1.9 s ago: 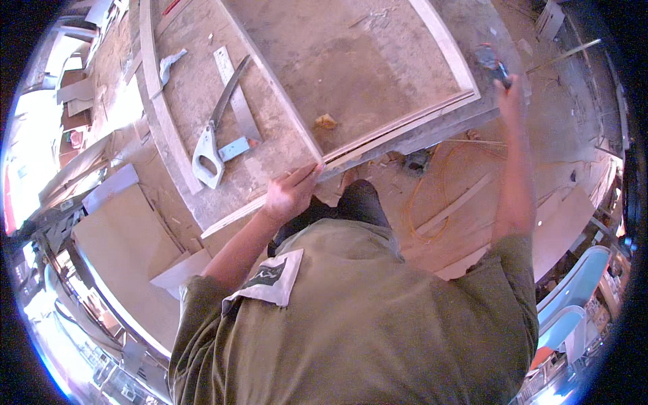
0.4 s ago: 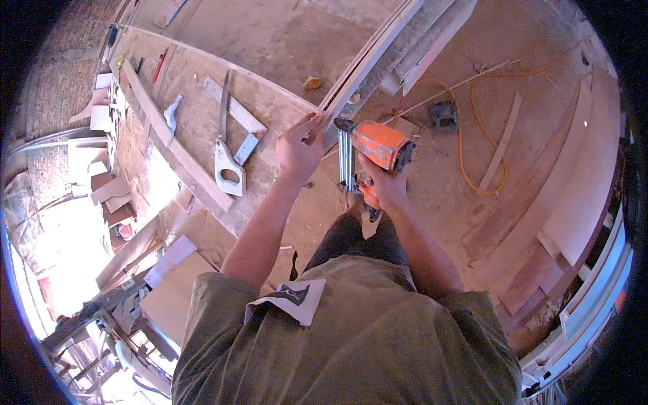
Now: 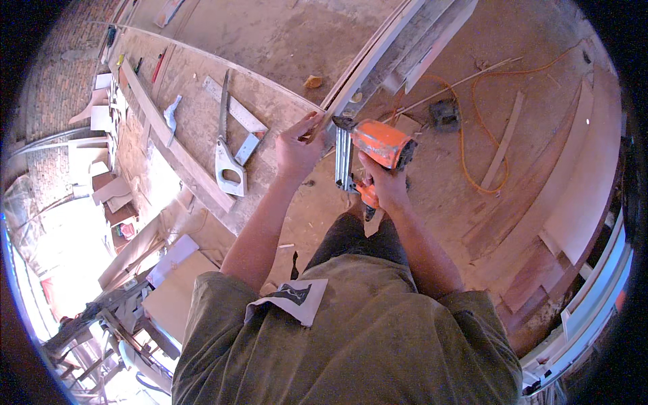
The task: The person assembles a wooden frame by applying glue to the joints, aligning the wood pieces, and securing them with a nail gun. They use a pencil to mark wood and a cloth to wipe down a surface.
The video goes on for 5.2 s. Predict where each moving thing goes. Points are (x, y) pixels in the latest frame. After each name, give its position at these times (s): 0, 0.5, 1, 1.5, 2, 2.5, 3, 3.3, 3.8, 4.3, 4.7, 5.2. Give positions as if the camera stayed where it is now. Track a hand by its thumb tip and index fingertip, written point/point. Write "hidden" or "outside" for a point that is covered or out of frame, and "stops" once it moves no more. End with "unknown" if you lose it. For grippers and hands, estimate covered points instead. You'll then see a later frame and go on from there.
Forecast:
orange nail gun: (375, 157) (372, 157) (371, 158) (420, 152) (408, 131) (416, 137) (397, 146) (388, 159) (368, 151) (369, 157) stops
wooden frame with long curved rails: (218, 59) (225, 57) (227, 58) (167, 63) (199, 25) (206, 36) (204, 38) (192, 56) (190, 53) (201, 54) (207, 55) (206, 55)
left hand: (322, 134)/(319, 115) (322, 133)/(319, 115) (320, 133)/(319, 115) (328, 132)/(330, 115) (302, 109)/(313, 122) (311, 105)/(317, 126) (310, 97)/(298, 119) (308, 88)/(292, 78) (312, 114)/(320, 99) (314, 108)/(322, 100) stops
right hand: (359, 160)/(366, 148) (361, 157)/(362, 162) (355, 175)/(359, 151) (408, 162)/(420, 146) (398, 147)/(389, 135) (405, 156)/(397, 153) (395, 172)/(395, 153) (380, 175)/(391, 160) (358, 164)/(370, 150) (361, 152)/(368, 151) (364, 153)/(366, 153) (367, 151)/(364, 154)

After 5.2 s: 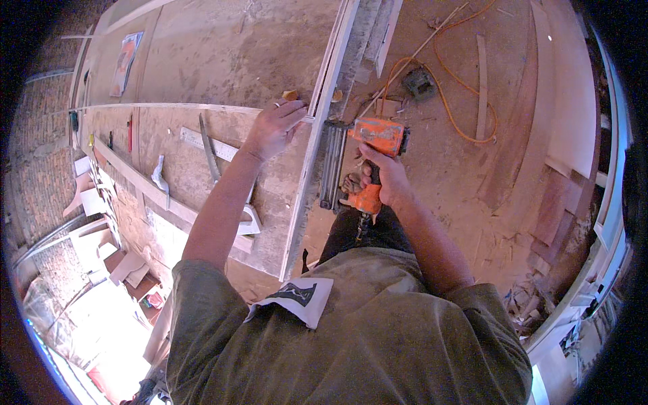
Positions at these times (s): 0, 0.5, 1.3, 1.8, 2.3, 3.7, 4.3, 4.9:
orange nail gun: (370, 152) (370, 151) (371, 150) (372, 149) (445, 112) outside stops
short plywood plank: (326, 55) (326, 55) (326, 55) (326, 55) (326, 55) (326, 55) (334, 44) (337, 46)
wooden frame with long curved rails: (177, 105) (177, 104) (178, 106) (176, 106) (150, 119) (150, 119) (150, 119) (121, 129)
left hand: (298, 122)/(305, 111) (299, 122)/(306, 110) (297, 122)/(306, 111) (294, 122)/(304, 110) (293, 128)/(307, 95) (257, 273)/(252, 275) (285, 221)/(277, 220) (308, 192)/(296, 190)
right hand: (365, 147)/(362, 151) (363, 147)/(362, 153) (364, 147)/(363, 154) (363, 147)/(364, 147) (448, 105)/(447, 103) outside (331, 74)/(324, 61) (334, 77)/(330, 69)

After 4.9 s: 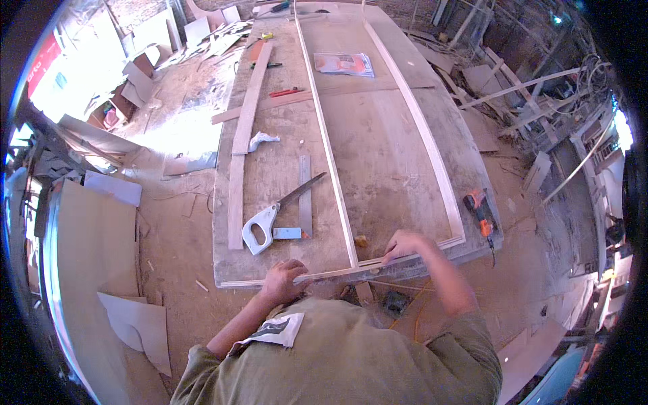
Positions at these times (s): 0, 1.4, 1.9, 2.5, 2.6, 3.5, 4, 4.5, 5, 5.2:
short plywood plank: (407, 254) (417, 247) (413, 250) (412, 248) (414, 249) (409, 245) (404, 240) (423, 222) (473, 215) (471, 211)
wooden frame with long curved rails: (320, 122) (331, 127) (329, 147) (322, 128) (325, 125) (320, 125) (319, 125) (323, 116) stops
left hand: (309, 282)/(305, 273) (330, 279)/(326, 275) (352, 257)/(344, 262) (354, 259)/(350, 257) (355, 259)/(352, 254) (350, 266)/(350, 255) (351, 263)/(350, 257) (350, 258)/(336, 260) (342, 266)/(329, 260) (299, 300)/(293, 297)
right hand: (386, 261)/(389, 254) (387, 260)/(389, 256) (386, 257)/(388, 254) (385, 260)/(387, 253) (381, 263)/(381, 253) (376, 268)/(367, 255) (376, 257)/(368, 234) (406, 234)/(404, 205) (453, 216)/(455, 193) (470, 201)/(478, 174)

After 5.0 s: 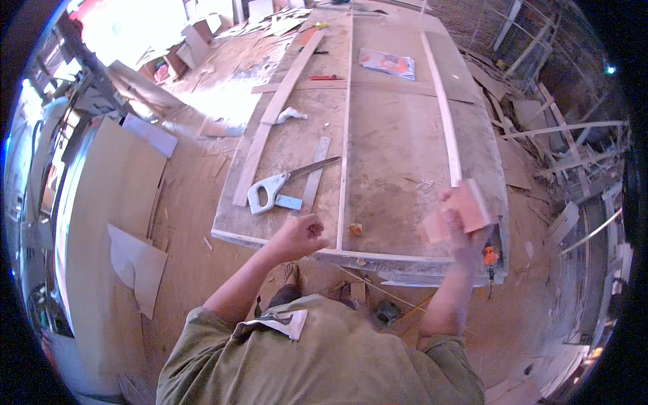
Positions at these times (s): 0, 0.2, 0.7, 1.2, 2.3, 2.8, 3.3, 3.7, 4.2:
short plywood plank: (458, 215) (459, 210) (406, 227) (264, 174) (149, 168) (151, 132) (156, 122) (187, 73) (234, 38)
crumpled white glue pouch: (291, 114) (291, 114) (291, 114) (291, 114) (291, 114) (291, 114) (329, 131) (285, 92) (256, 35)
left hand: (326, 243)/(317, 234) (275, 262)/(271, 258) (217, 287)/(216, 285) (191, 307)/(192, 309) (156, 149)/(167, 156) (146, 125)/(151, 126) (158, 110)/(161, 112) (188, 67)/(196, 70) (232, 37)/(240, 40)
right hand: (440, 214)/(449, 193) (461, 202)/(478, 178) (412, 207)/(449, 184) (259, 155)/(277, 131) (133, 186)/(126, 180) (211, 137)/(216, 131) (327, 126)/(340, 133) (295, 80)/(304, 87) (262, 34)/(268, 35)

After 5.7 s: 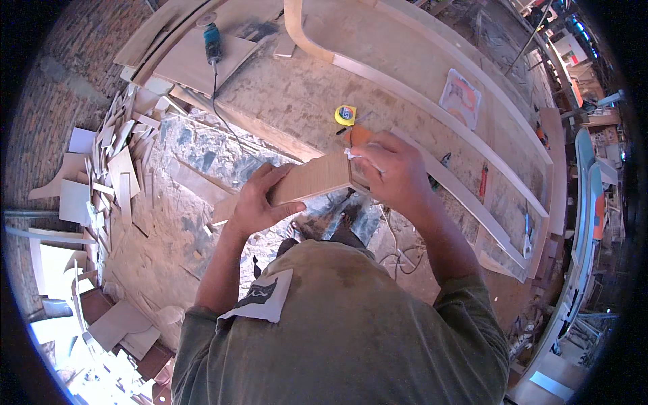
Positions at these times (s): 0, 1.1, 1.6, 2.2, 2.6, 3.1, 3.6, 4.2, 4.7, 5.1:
short plywood plank: (289, 186) (306, 171) (307, 160) (249, 104) (247, 126) (255, 135) (260, 142) (270, 140) (226, 164) (250, 155)
crumpled white glue pouch: (353, 155) (384, 143) (383, 150) (406, 122) (358, 132) (356, 142) (363, 152) (370, 182) (426, 210) (455, 200)
left hand: (303, 209)/(291, 169) (322, 194)/(310, 155) (319, 184)/(312, 146) (234, 104)/(263, 99) (182, 125)/(211, 103) (191, 130)/(219, 109) (196, 134)/(224, 114) (202, 130)/(227, 116) (191, 155)/(207, 151) (215, 146)/(238, 140)
right hand: (362, 162)/(358, 151) (386, 153)/(386, 147) (389, 163)/(384, 155) (394, 129)/(396, 122) (344, 142)/(349, 134) (343, 148)/(347, 142) (353, 157)/(355, 149) (349, 183)/(352, 176) (421, 208)/(423, 194) (455, 195)/(450, 186)

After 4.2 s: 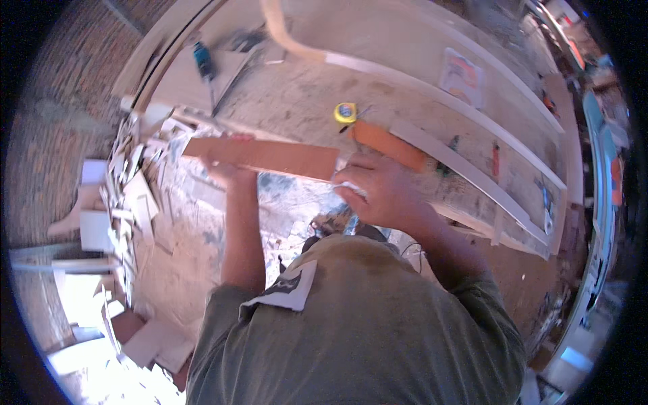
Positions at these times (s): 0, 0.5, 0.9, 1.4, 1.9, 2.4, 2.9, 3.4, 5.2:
short plywood plank: (261, 156) (228, 185) (247, 173) (310, 148) (365, 100) (364, 97) (367, 98) (363, 100) (425, 39)
crumpled white glue pouch: (352, 188) (425, 193) (453, 177) (468, 130) (473, 126) (468, 125) (466, 121) (466, 121) (426, 80)
wooden frame with long curved rails: (461, 105) (461, 105) (461, 105) (461, 105) (461, 105) (461, 105) (461, 105) (461, 105) (427, 91)
left hand: (195, 163)/(214, 143) (193, 186)/(207, 178) (211, 174)/(232, 162) (265, 138)/(288, 127) (315, 83)/(347, 74) (312, 80)/(342, 68) (316, 80)/(343, 69) (314, 85)/(341, 73) (392, 75)/(388, 60)
right hand: (337, 189)/(339, 181) (426, 192)/(426, 176) (459, 170)/(453, 161) (469, 122)/(461, 122) (468, 120)/(461, 115) (462, 118)/(456, 116) (457, 114)/(453, 112) (457, 123)/(456, 117) (424, 58)/(428, 60)

